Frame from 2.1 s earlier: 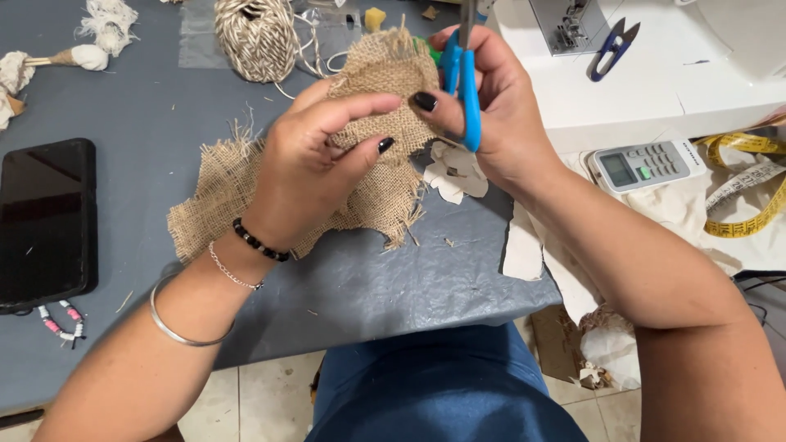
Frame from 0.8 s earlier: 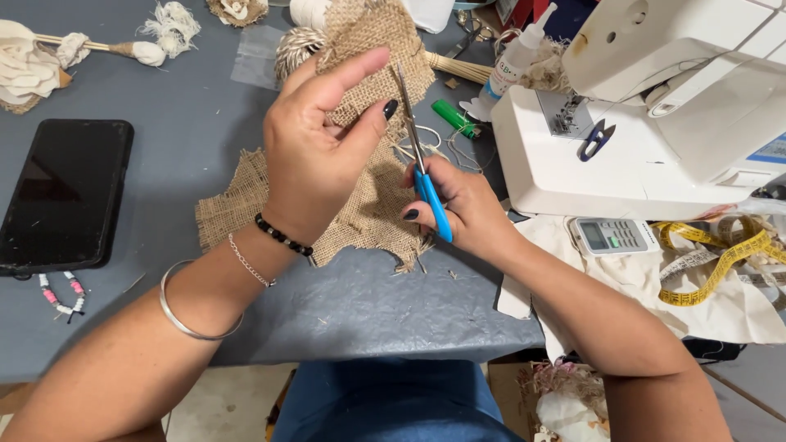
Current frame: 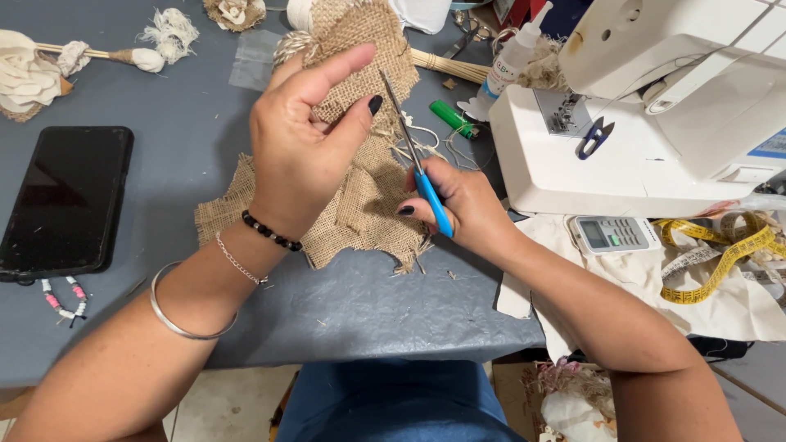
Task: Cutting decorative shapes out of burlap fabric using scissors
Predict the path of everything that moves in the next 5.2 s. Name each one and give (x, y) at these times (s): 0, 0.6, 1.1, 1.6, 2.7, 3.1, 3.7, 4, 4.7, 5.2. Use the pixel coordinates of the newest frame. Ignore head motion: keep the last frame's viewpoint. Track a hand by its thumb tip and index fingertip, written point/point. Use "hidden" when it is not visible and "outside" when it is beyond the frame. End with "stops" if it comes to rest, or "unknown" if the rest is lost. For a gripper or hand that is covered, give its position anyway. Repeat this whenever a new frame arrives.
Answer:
blue-handled scissors: (416, 162) (418, 161) (417, 160) (420, 161) (414, 161) (424, 117) (415, 129) (423, 127) (442, 140) (438, 146)
small layered burlap piece: (360, 64) (374, 65) (376, 74) (370, 82) (373, 110) (385, 64) (369, 71) (367, 70) (383, 90) (366, 86)
left hand: (365, 103)/(371, 55) (375, 116)/(383, 71) (384, 123)/(389, 87) (386, 105)/(316, 3) (416, 108)/(385, 79) (442, 73)/(386, 55) (408, 49)/(334, 75) (421, 19)/(321, 52) (443, 75)/(374, 52) (418, 92)/(399, 57)
right hand: (402, 207)/(411, 193) (409, 221)/(408, 192) (404, 212)/(408, 191) (411, 214)/(417, 188) (397, 214)/(404, 196) (404, 163)/(392, 152) (394, 176)/(393, 174) (400, 182)/(405, 175) (421, 196)/(424, 172) (423, 201)/(428, 183)

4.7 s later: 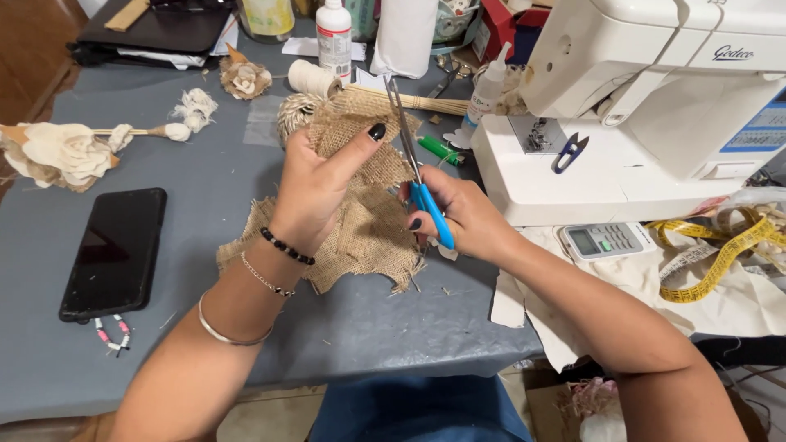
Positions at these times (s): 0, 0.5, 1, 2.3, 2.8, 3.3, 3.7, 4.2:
blue-handled scissors: (415, 172) (414, 177) (410, 187) (409, 201) (414, 203) (415, 203) (420, 196) (419, 194)
small layered burlap piece: (359, 138) (342, 137) (328, 143) (328, 169) (331, 176) (357, 182) (367, 178) (355, 178)
left hand: (400, 122)/(352, 108) (382, 137)/(367, 111) (357, 139)/(349, 115) (350, 169)/(352, 171) (352, 181)/(358, 180) (385, 185)/(390, 178) (387, 180)/(395, 166) (387, 181)/(384, 169)
right hand: (401, 222)/(405, 201) (404, 226)/(412, 210) (408, 234)/(412, 223) (413, 251)/(418, 227) (422, 253)/(425, 222) (418, 257)/(417, 231) (415, 244)/(419, 217) (414, 235)/(420, 214)

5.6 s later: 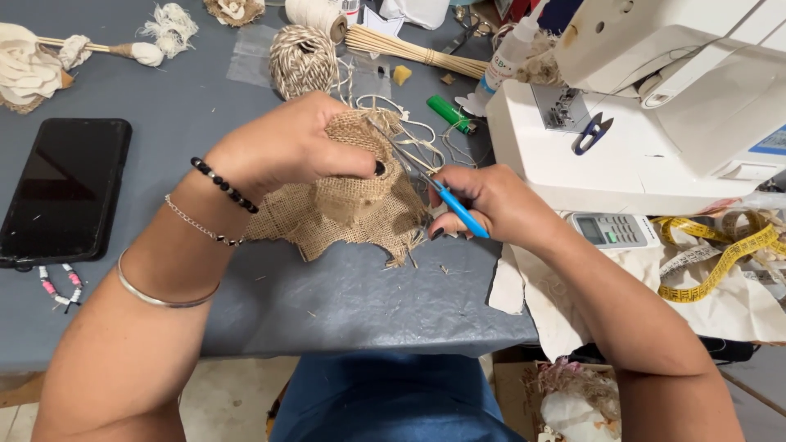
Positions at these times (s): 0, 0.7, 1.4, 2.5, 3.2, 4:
blue-handled scissors: (429, 179) (459, 160) (497, 129) (427, 167) (432, 164) (434, 161)
small layered burlap piece: (356, 162) (405, 188) (406, 144) (347, 99) (383, 125) (381, 135)
left hand: (375, 165)/(366, 170) (419, 207)/(374, 213) (433, 144)/(440, 126) (372, 106)/(374, 100) (406, 121)/(401, 133) (396, 144)/(401, 130)
right hand: (427, 225)/(432, 199) (426, 207)/(433, 156) (446, 173)/(457, 133) (420, 222)/(427, 197) (423, 223)/(422, 198) (417, 212)/(424, 183)

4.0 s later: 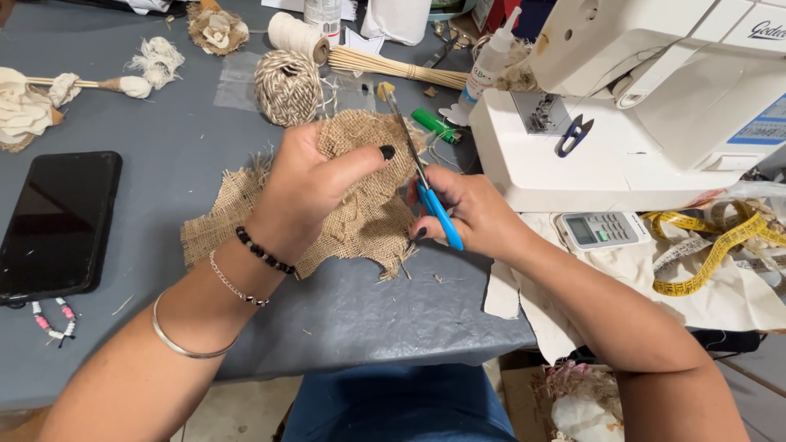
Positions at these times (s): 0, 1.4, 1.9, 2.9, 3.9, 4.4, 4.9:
blue-handled scissors: (420, 174) (435, 168) (472, 147) (473, 141) (419, 179) (416, 180) (432, 169)
small layered burlap piece: (366, 153) (357, 165) (391, 179) (374, 127) (337, 101) (342, 101) (373, 115)
left hand: (381, 161)/(385, 147) (380, 174)/(368, 175) (391, 197)/(376, 185) (403, 159)/(397, 129) (374, 131)/(374, 103) (376, 135)/(375, 105) (397, 151)/(397, 103)
right hand: (407, 226)/(413, 196) (419, 215)/(417, 190) (427, 191)/(439, 155) (443, 190)/(438, 148) (409, 237)/(414, 207) (406, 241)/(412, 207) (418, 226)/(417, 203)

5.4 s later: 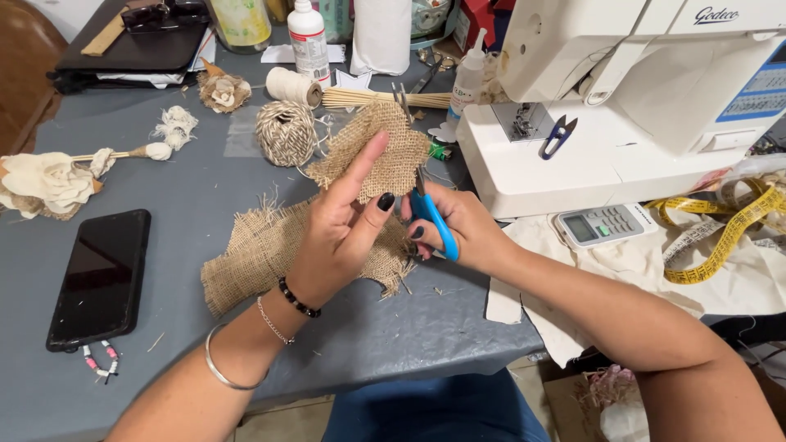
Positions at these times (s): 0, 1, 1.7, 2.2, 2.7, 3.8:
blue-handled scissors: (419, 184) (473, 152) (461, 157) (415, 196) (403, 207) (402, 199)
small layered burlap piece: (375, 153) (376, 197) (398, 170) (343, 152) stops
left hand: (387, 199)/(381, 136) (396, 216)/(402, 201) (397, 208)/(410, 189) (362, 172)/(354, 141) (355, 176)/(354, 146) (357, 175)/(352, 153)
right hand: (408, 228)/(411, 221) (420, 199)/(424, 154) (418, 204)/(453, 192) (413, 252)/(398, 213) (393, 263)/(396, 232) (396, 253)/(403, 230)

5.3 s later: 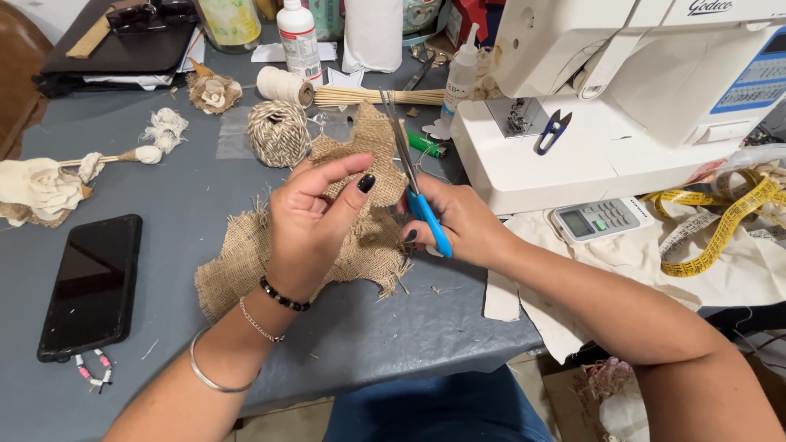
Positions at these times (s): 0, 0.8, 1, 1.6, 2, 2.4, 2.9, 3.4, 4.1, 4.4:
blue-handled scissors: (410, 180) (404, 196) (402, 196) (404, 194) (401, 206) (400, 206) (397, 211) (433, 176) (463, 149) (473, 140)
small layered burlap piece: (362, 160) (344, 168) (329, 158) (337, 164) (310, 163) (310, 170) (319, 180) (345, 200) (387, 176) (396, 164)
left hand: (370, 185)/(370, 157) (361, 181)/(357, 176) (348, 170)/(343, 165) (353, 184)/(352, 175) (328, 174)/(324, 178) (329, 185)/(324, 190) (335, 198)/(326, 203) (360, 216)/(357, 226) (376, 198)/(389, 178) (363, 184)/(378, 156)
right hand: (398, 228)/(405, 212) (393, 251)/(397, 221) (392, 246)/(402, 224) (395, 251)/(401, 223) (398, 256)/(405, 234) (397, 255)/(409, 237) (398, 260)/(407, 240) (403, 229)/(396, 195) (414, 191)/(425, 162) (422, 184)/(431, 157)

